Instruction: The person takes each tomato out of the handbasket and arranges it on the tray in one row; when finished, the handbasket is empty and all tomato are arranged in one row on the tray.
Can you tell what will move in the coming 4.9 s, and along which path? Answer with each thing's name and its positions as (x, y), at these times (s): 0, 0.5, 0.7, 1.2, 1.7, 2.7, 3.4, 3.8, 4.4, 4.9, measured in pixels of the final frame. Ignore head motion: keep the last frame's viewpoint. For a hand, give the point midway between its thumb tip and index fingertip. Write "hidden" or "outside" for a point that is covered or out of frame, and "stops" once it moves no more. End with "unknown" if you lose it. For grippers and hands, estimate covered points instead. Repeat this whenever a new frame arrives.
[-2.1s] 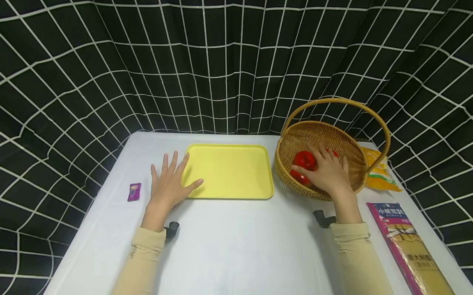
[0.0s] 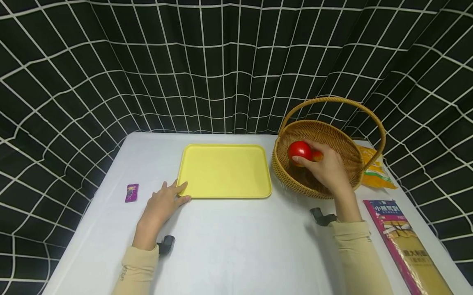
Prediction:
red tomato with yellow patch: (299, 152) (278, 141) (258, 140) (216, 148) (194, 162) (191, 164) stops
right hand: (303, 149) (280, 136) (260, 136) (216, 145) (193, 158) (243, 138) (320, 155) (313, 153) (299, 154) (301, 156)

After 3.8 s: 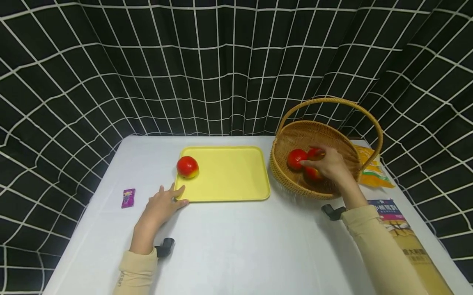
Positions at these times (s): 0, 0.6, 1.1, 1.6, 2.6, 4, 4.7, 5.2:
red tomato: (297, 160) (297, 158) (296, 158) (297, 157) (294, 147) (232, 134) (212, 151) (208, 161)
right hand: (310, 154) (297, 155) (298, 156) (298, 155) (293, 145) (231, 132) (211, 146) (208, 157)

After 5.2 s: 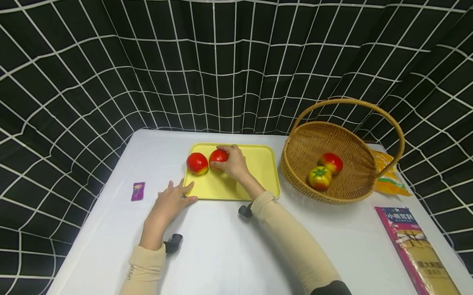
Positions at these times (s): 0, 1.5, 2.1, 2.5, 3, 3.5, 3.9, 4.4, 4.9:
red tomato with yellow patch: (331, 164) (331, 164) (331, 164) (331, 164) (331, 164) (332, 161) (331, 161) (337, 155) (326, 144)
right hand: (219, 155) (269, 123) (311, 132) (323, 132) (331, 150) (335, 162) (336, 161) (338, 154) (324, 143)

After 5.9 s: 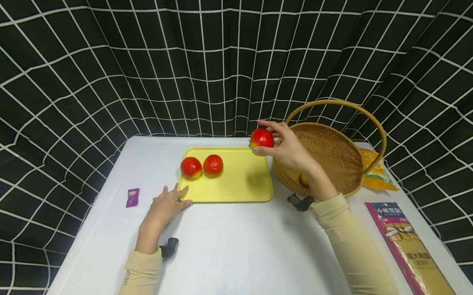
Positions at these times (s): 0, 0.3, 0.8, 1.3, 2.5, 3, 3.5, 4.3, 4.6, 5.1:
red tomato with yellow patch: (262, 141) (247, 149) (238, 162) (234, 166) stops
yellow-red tomato with green stem: (307, 179) (307, 179) (307, 179) (307, 179) (307, 179) (307, 179) (307, 179) (312, 176) (313, 176) (308, 144)
right hand: (261, 137) (247, 147) (237, 159) (233, 164) (284, 129) (313, 132) (318, 150) (314, 168) (313, 172) (309, 142)

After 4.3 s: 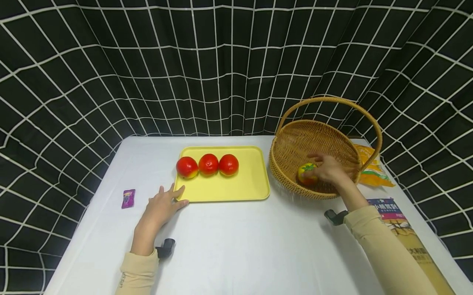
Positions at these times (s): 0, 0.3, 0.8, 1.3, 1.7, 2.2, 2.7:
yellow-red tomato with green stem: (308, 174) (308, 174) (302, 142) (290, 128) (271, 129) (251, 143) (248, 154)
right hand: (310, 166) (309, 170) (304, 140) (291, 125) (271, 125) (252, 139) (250, 150)

